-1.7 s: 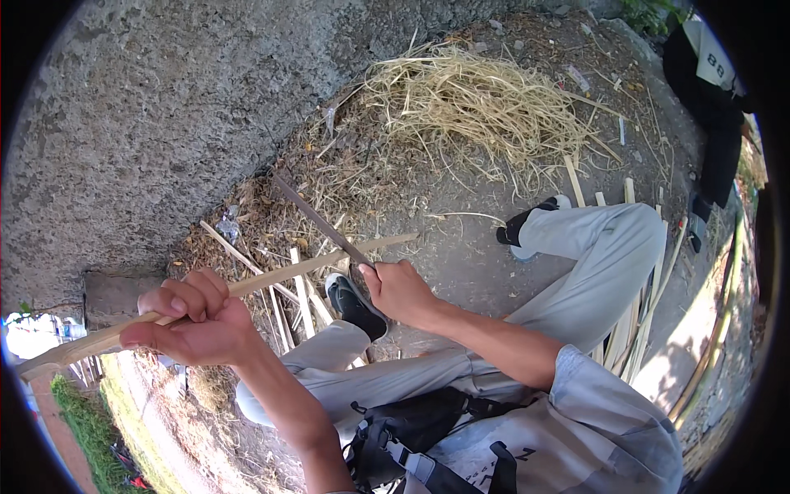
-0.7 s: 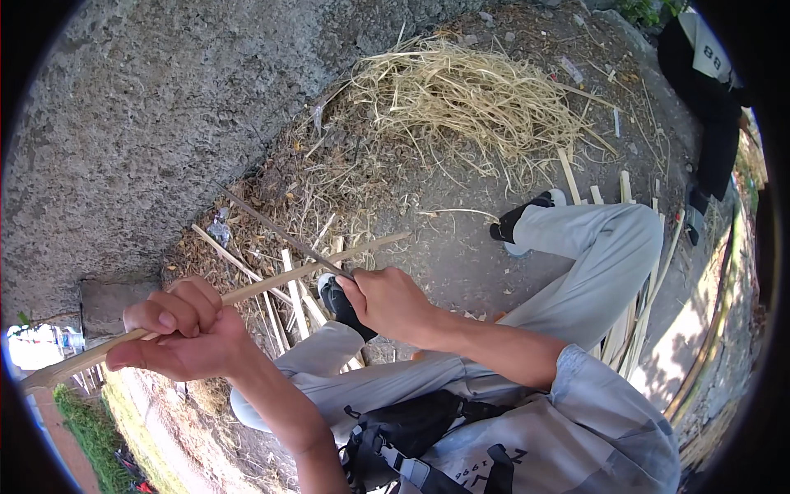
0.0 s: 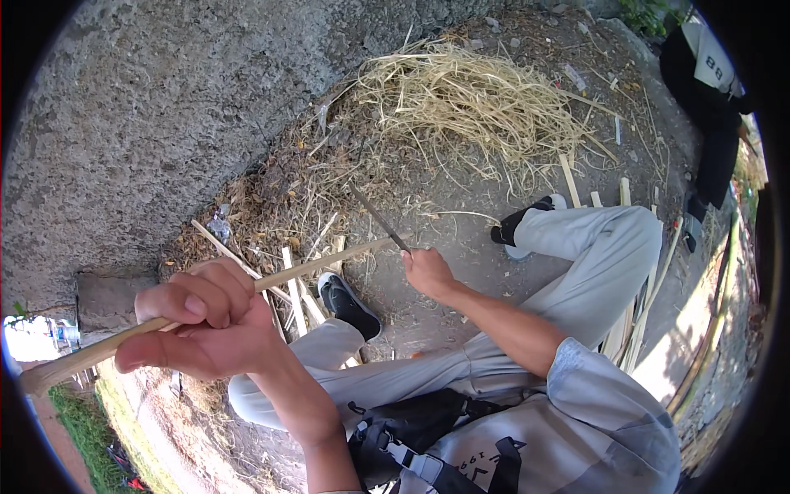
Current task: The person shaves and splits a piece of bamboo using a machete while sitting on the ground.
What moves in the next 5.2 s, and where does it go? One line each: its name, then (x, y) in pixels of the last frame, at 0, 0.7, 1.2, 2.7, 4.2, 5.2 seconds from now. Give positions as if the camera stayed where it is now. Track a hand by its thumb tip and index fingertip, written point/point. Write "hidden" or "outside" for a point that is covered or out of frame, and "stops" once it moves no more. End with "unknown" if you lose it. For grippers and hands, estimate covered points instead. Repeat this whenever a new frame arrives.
long bamboo strip: (265, 282) (249, 282) (244, 280) (262, 276) (266, 278) (266, 296)
machete: (388, 230) (413, 233) (400, 250) (306, 235) (363, 247) (379, 241)
left hand: (122, 370)/(190, 311) (112, 344)/(157, 304) (106, 333)/(148, 292) (117, 338)/(163, 304) (114, 350)/(163, 312) (119, 371)/(177, 346)
right hand: (405, 254)/(414, 265) (429, 260)/(438, 274) (415, 274)/(430, 285) (344, 271)/(361, 291) (374, 260)/(385, 272) (389, 260)/(399, 269)

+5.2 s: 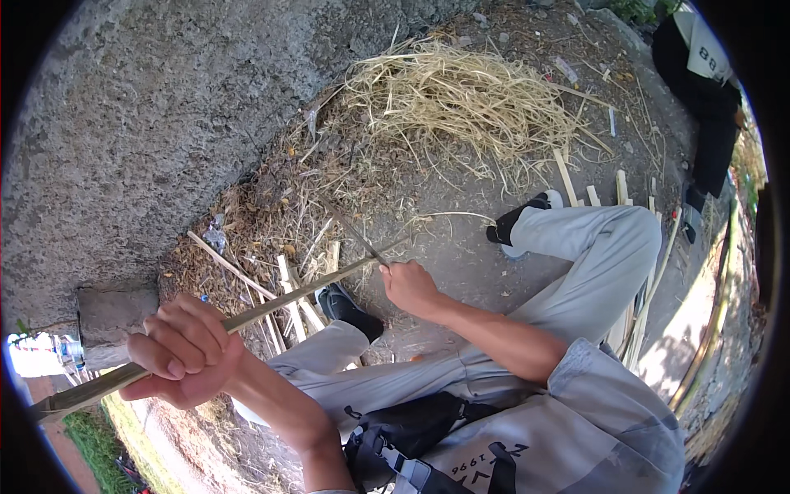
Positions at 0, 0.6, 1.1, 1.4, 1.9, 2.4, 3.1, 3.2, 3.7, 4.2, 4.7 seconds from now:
long bamboo strip: (253, 314) (243, 314) (239, 313) (237, 312) (245, 303) (235, 293) (235, 310) (244, 300) (240, 302) (235, 304) (223, 304)
machete: (369, 247) (337, 235) (376, 247) (349, 240) (392, 242) (387, 242) (382, 259) (421, 256) (428, 257) (431, 257) (426, 248)
left hand: (118, 393)/(170, 367) (120, 397)/(169, 362) (117, 395)/(160, 360) (113, 394)/(154, 357) (115, 384)/(154, 344) (112, 362)/(149, 331) (105, 396)/(139, 357) (114, 378)/(148, 341) (115, 381)/(150, 341) (119, 375)/(155, 336) (113, 360)/(142, 321)
right hand: (380, 266)/(391, 273) (367, 270)/(380, 283) (383, 269)/(393, 278) (375, 273)/(385, 282) (398, 253)/(405, 260) (401, 258)/(409, 264) (396, 271)/(403, 278) (425, 266)/(432, 272) (430, 267)/(437, 272) (446, 275)/(448, 275) (437, 265)/(445, 268)

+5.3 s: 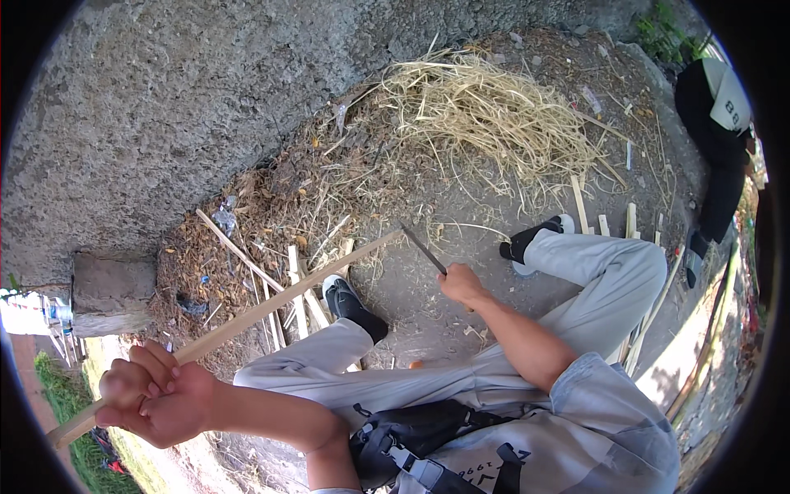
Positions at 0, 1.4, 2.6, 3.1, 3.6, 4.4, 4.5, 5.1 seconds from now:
long bamboo strip: (241, 324) (227, 341) (225, 338) (224, 334) (225, 282) (296, 87) (302, 88) (260, 140)
machete: (430, 254) (528, 159) (537, 150) (511, 224) (449, 217) (467, 222) (468, 223) (457, 225)
left hand: (100, 414)/(122, 382) (113, 458)/(123, 430) (109, 445)/(122, 417) (105, 421)/(120, 392) (125, 333)/(138, 254) (273, 15)/(273, 24) (290, 5)/(292, 15) (194, 74)/(220, 75)
right hand: (440, 271)/(449, 277) (532, 179)/(532, 178) (542, 164)/(542, 161) (532, 231)/(538, 226) (458, 246)/(470, 257) (465, 243)/(467, 254) (466, 243)/(468, 254) (458, 251)/(460, 259)

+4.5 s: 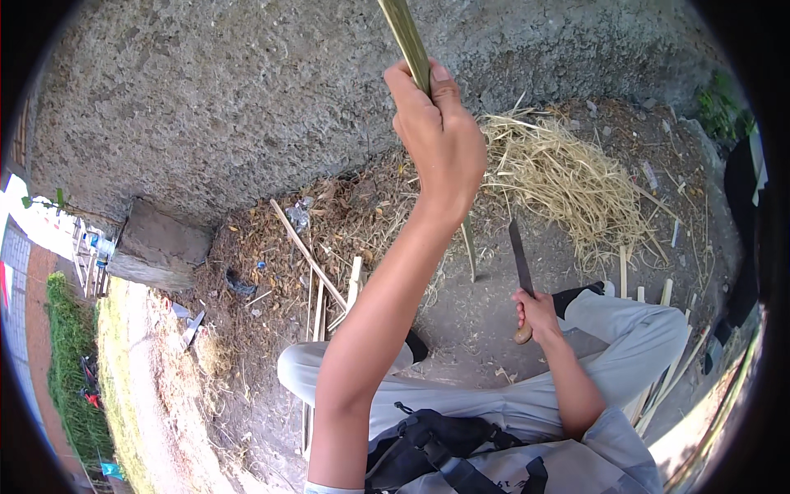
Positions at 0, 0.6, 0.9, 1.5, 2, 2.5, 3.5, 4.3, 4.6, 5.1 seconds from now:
long bamboo strip: (438, 130) (401, 159) (404, 135) (386, 136) (413, 134) (390, 140) (496, 142) (521, 155) (593, 146) (602, 207)
machete: (522, 272) (513, 272) (515, 255) (510, 279) (469, 118) (447, 101) (532, 135) (557, 149) (665, 115) (685, 181)
left hand: (442, 63)/(440, 70) (362, 90)/(379, 98) (390, 81)/(407, 82) (398, 144)/(385, 130) (412, 146)/(401, 136) (327, 67)/(315, 58) (338, 208)/(339, 206) (322, 193)/(330, 210) (399, 228)/(403, 253) (427, 233)/(443, 251)
right hand: (517, 290)/(516, 300) (509, 295)/(509, 303) (515, 288)/(518, 299) (510, 303)/(516, 312) (448, 214)/(466, 200) (420, 193)/(446, 190) (488, 193)/(514, 194) (509, 185)/(536, 189) (616, 117)/(626, 139) (720, 182)/(692, 183)

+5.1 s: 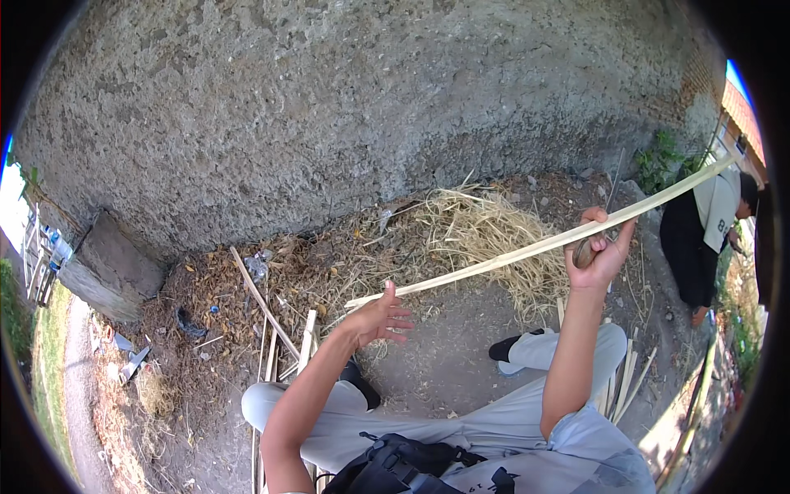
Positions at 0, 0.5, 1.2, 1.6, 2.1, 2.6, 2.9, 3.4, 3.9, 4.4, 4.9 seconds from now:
long bamboo strip: (537, 248) (469, 265) (429, 257) (372, 268) (344, 253) (353, 239) (351, 245) (346, 257) (349, 253) (352, 247) (362, 218)
machete: (602, 219) (552, 256) (541, 248) (483, 319) (462, 338) (446, 339) (441, 342) (442, 338) (443, 342) (446, 322) (458, 328)
left hand: (391, 279)/(399, 299) (329, 249)/(340, 244) (297, 249)/(292, 236) (270, 249)/(265, 240) (333, 238)/(334, 238) (342, 224)/(344, 210) (317, 206)/(333, 196) (283, 211)/(315, 222) (259, 210)/(310, 211) (294, 207)/(334, 218) (340, 180)/(350, 193)
right hand: (633, 212)/(608, 218) (589, 237)/(569, 252) (551, 248)/(540, 256) (467, 324)/(468, 327) (443, 354)/(445, 358) (446, 355)/(454, 342) (446, 364)/(453, 353) (442, 359)/(451, 361) (441, 358)/(450, 360) (445, 339)/(451, 347) (455, 338)/(460, 342)

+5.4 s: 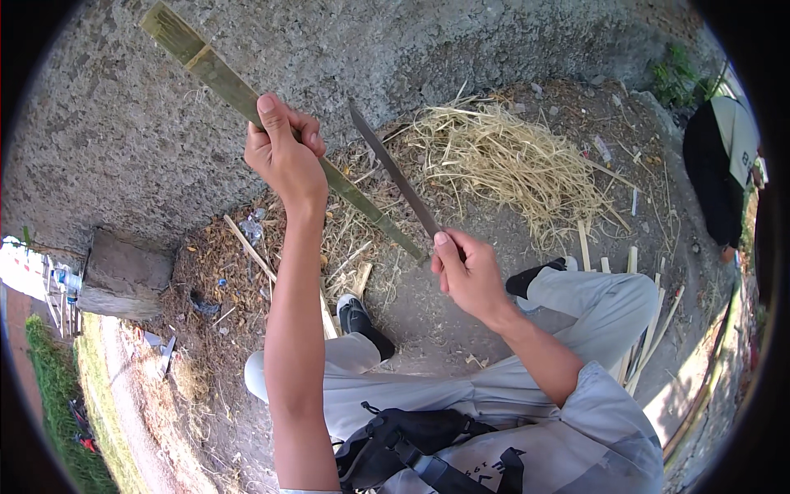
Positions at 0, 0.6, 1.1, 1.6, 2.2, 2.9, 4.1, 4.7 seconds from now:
long bamboo strip: (309, 161) (314, 168) (312, 165) (304, 180) (302, 175) (353, 158) (335, 169) (342, 162)
machete: (405, 188) (409, 241) (428, 197) (385, 226) (388, 228) (396, 207) (392, 219) (393, 211)
left hand: (259, 93)/(288, 116) (258, 112)/(294, 138) (256, 106)/(290, 133) (238, 128)/(273, 149) (236, 125)/(275, 145) (302, 90)/(338, 118) (276, 106)/(313, 133) (282, 94)/(319, 121)
right hand: (440, 233)/(427, 239) (428, 265)/(424, 277) (441, 246)/(420, 243) (411, 257)/(413, 268) (408, 253)/(415, 269) (421, 248)/(419, 258) (419, 261)/(423, 278) (417, 254)/(417, 268)

